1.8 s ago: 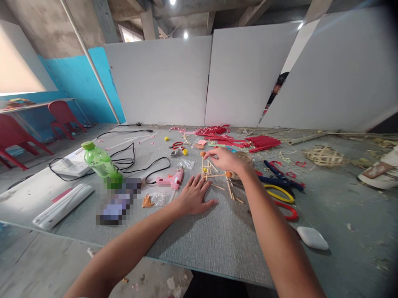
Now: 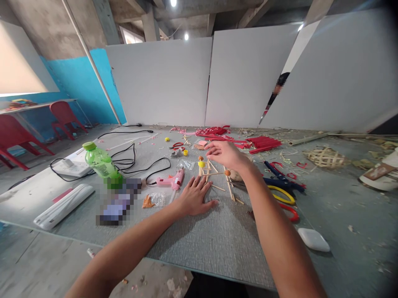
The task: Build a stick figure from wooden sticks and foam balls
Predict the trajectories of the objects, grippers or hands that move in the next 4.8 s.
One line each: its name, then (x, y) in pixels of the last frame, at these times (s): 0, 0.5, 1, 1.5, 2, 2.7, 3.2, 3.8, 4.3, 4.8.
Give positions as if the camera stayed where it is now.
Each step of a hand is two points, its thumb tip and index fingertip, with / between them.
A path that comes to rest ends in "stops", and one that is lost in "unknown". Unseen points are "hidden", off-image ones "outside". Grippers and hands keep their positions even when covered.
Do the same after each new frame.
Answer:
right hand: (207, 156)/(203, 150) (209, 156)/(205, 151) (209, 157)/(204, 152) (209, 157)/(205, 152) (208, 159)/(203, 154) (210, 161)/(204, 157) (209, 161)/(206, 161) (206, 160)/(201, 159) (203, 158)/(200, 158) (210, 159)/(204, 157)

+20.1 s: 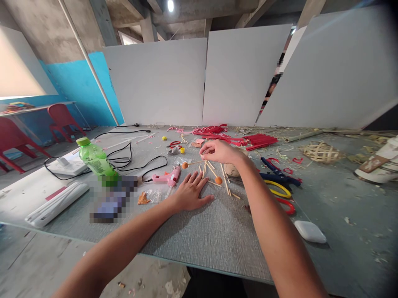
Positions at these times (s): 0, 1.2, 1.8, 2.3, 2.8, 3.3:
wooden stick figure with yellow and orange foam balls: (204, 165) (202, 166) (212, 173) (212, 171) (215, 153) (214, 184)
left hand: (215, 198)/(209, 179) (215, 197)/(209, 179) (214, 198)/(210, 179) (214, 197)/(209, 179) (207, 183)/(210, 175) (204, 180)/(209, 175)
right hand: (202, 158)/(200, 156) (193, 156)/(194, 157) (197, 155)/(198, 156) (210, 161)/(204, 156) (227, 137)/(226, 134) (230, 156)/(234, 155)

